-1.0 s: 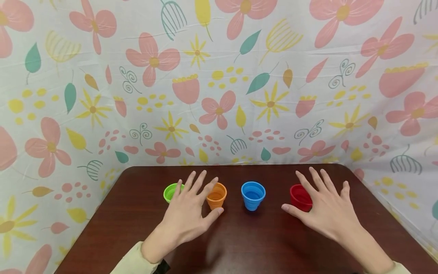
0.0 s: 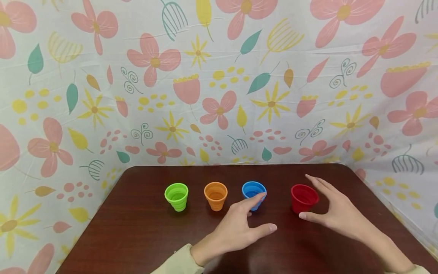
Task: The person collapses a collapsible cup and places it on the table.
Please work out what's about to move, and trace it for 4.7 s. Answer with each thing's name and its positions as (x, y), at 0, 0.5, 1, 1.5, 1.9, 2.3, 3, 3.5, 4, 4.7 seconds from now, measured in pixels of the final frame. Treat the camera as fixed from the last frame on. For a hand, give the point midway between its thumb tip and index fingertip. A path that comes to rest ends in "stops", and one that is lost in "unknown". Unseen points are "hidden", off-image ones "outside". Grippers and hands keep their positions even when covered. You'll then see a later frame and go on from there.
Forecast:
left hand: (279, 208) (292, 208) (300, 208) (301, 206) (303, 203) (305, 201) (304, 200) (304, 199) (306, 199) (308, 200)
right hand: (309, 194) (314, 194) (315, 194) (314, 195) (314, 195) (314, 194) (313, 198) (314, 198) (317, 199) (319, 200)

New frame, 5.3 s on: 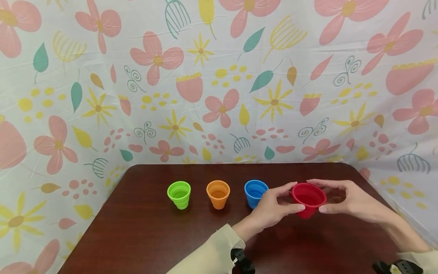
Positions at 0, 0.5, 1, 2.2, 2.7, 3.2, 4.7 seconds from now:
red collapsible cup: (309, 199) (297, 200) (279, 201) (248, 204) (240, 206) (240, 206) (238, 212)
left hand: (307, 194) (296, 194) (278, 195) (248, 199) (240, 201) stops
right hand: (321, 194) (309, 194) (292, 195) (259, 200) (252, 201) stops

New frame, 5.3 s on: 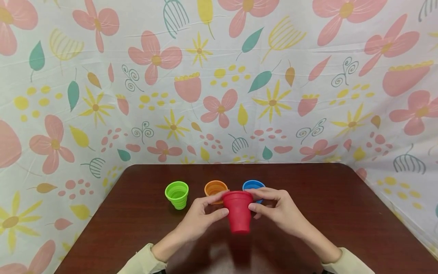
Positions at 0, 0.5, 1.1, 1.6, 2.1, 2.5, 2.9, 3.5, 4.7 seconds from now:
red collapsible cup: (239, 211) (241, 207) (239, 208) (239, 211) (240, 214) (238, 216) (238, 215) (239, 211) (238, 200)

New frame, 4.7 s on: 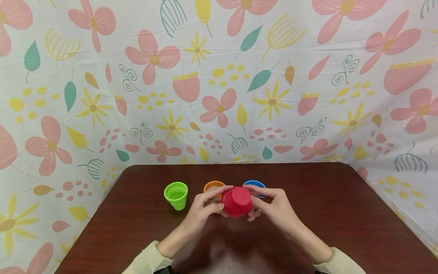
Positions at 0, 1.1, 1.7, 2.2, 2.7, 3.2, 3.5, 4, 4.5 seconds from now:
left hand: (236, 195) (240, 191) (242, 196) (243, 196) (243, 195) (245, 196) (245, 197) (241, 197) (238, 195)
right hand: (252, 193) (252, 196) (250, 198) stops

